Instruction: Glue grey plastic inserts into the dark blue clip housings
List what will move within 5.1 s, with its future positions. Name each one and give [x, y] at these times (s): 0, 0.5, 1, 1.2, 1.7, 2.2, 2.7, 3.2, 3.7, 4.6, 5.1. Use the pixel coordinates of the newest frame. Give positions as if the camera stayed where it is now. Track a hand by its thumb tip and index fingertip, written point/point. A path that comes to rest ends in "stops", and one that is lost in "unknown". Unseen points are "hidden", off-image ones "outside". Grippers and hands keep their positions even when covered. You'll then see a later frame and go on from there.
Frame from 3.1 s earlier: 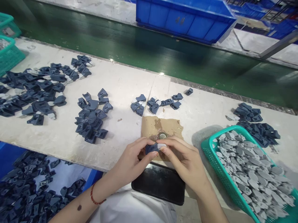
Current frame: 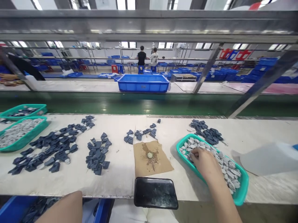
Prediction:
dark blue clip housing: hidden hidden [106, 166] [111, 165] [142, 167] [147, 168] [148, 168] [145, 168] [147, 169] stops
grey plastic insert: hidden hidden [166, 155] [164, 154] [159, 151] [151, 153] [150, 154] [154, 155] [151, 157] [150, 162] [150, 162]
right hand: [194, 154]/[192, 155] [185, 152]/[184, 148] [166, 156]/[163, 154] [164, 154]/[161, 151] [158, 149]/[157, 151] [152, 152]/[153, 158] [151, 153]/[153, 160] [153, 150]/[156, 158] [150, 152]/[153, 160] [149, 158]/[152, 166] [149, 157]/[154, 166]

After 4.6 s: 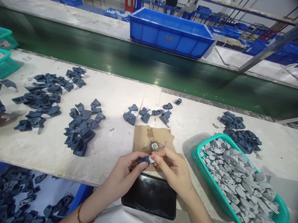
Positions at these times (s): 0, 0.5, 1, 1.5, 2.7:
dark blue clip housing: [144, 160] [145, 160] [143, 159] [141, 160] [155, 120]
left hand: [149, 161]/[153, 161] [148, 158]/[153, 164] [146, 161]/[148, 162] [145, 160]/[146, 166] [89, 135]/[91, 128]
right hand: [152, 155]/[154, 164] [153, 154]/[156, 166] [149, 146]/[154, 162] [147, 148]/[149, 162] [209, 137]/[202, 136]

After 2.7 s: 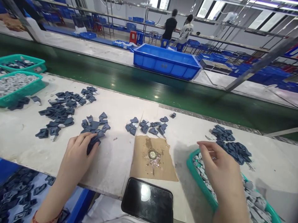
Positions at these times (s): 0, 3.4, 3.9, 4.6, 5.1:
dark blue clip housing: [93, 142] [128, 158] [125, 159] [114, 160] [132, 156]
left hand: [97, 142]/[98, 137] [135, 166]/[133, 152] [132, 167]/[131, 153] [118, 160]/[123, 152] [138, 159]/[136, 150]

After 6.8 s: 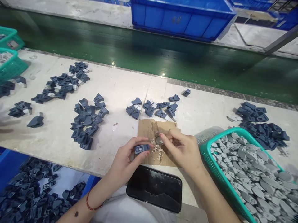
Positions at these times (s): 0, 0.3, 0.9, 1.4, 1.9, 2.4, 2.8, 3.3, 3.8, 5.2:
dark blue clip housing: [142, 149] [143, 149] [148, 149] [147, 150] [147, 151] [146, 151] [145, 151] [140, 145] [139, 144] [135, 102]
grey plastic insert: [161, 137] [164, 142] [158, 146] [155, 148] [153, 148] [153, 148] [151, 148] [146, 140] [144, 137] hidden
left hand: [148, 150]/[148, 142] [149, 152]/[152, 147] [151, 153]/[154, 146] [151, 154]/[153, 148] [150, 154]/[152, 149] [150, 153]/[153, 150] [149, 153]/[151, 150] [146, 147]/[146, 137] [145, 146]/[145, 136] [113, 127]/[119, 127]
right hand: [161, 135]/[171, 148] [162, 131]/[171, 145] [157, 136]/[167, 151] [152, 138]/[163, 152] [153, 139]/[161, 153] [153, 141]/[161, 154] [152, 142]/[154, 153] [203, 132]/[195, 143] [212, 150]/[206, 147] [182, 135]/[173, 131]

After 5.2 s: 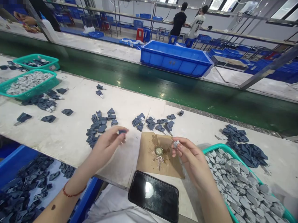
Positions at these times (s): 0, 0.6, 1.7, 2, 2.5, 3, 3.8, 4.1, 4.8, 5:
dark blue clip housing: [122, 132] [149, 158] [149, 157] [150, 158] [149, 156] [151, 161] [151, 162] [151, 162] [151, 163] [153, 164]
grey plastic insert: [176, 144] [165, 152] [167, 151] [166, 151] [167, 153] [162, 158] [158, 158] [157, 159] [157, 160] [160, 160]
left hand: [126, 133]/[128, 134] [155, 161]/[156, 155] [153, 159]/[152, 153] [154, 162]/[152, 153] [154, 157]/[148, 155] [154, 163]/[156, 158] [156, 163]/[156, 158] [156, 163]/[157, 158] [156, 163]/[157, 158] [157, 165]/[158, 161]
right hand: [177, 143]/[171, 141] [165, 145]/[168, 155] [166, 145]/[168, 154] [165, 144]/[168, 154] [168, 143]/[170, 156] [162, 145]/[167, 162] [158, 147]/[162, 162] [157, 150]/[162, 165] stops

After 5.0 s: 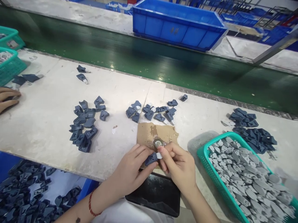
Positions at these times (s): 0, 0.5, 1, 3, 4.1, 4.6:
dark blue clip housing: [151, 159] [149, 158] [147, 158] [134, 124] stops
grey plastic insert: [159, 155] [155, 155] [156, 153] [129, 120] stops
dark blue clip housing: [91, 133] [91, 133] [91, 133] hidden [141, 151] [145, 155]
grey plastic insert: hidden hidden hidden [227, 166] [176, 143] [166, 142]
left hand: [156, 162]/[157, 157] [153, 160]/[154, 162] [151, 159]/[153, 153] unknown
right hand: [158, 147]/[164, 163] [154, 147]/[160, 163] [174, 147]/[169, 153] [231, 144]/[226, 147] [177, 137]/[171, 141] [165, 142]/[162, 140]

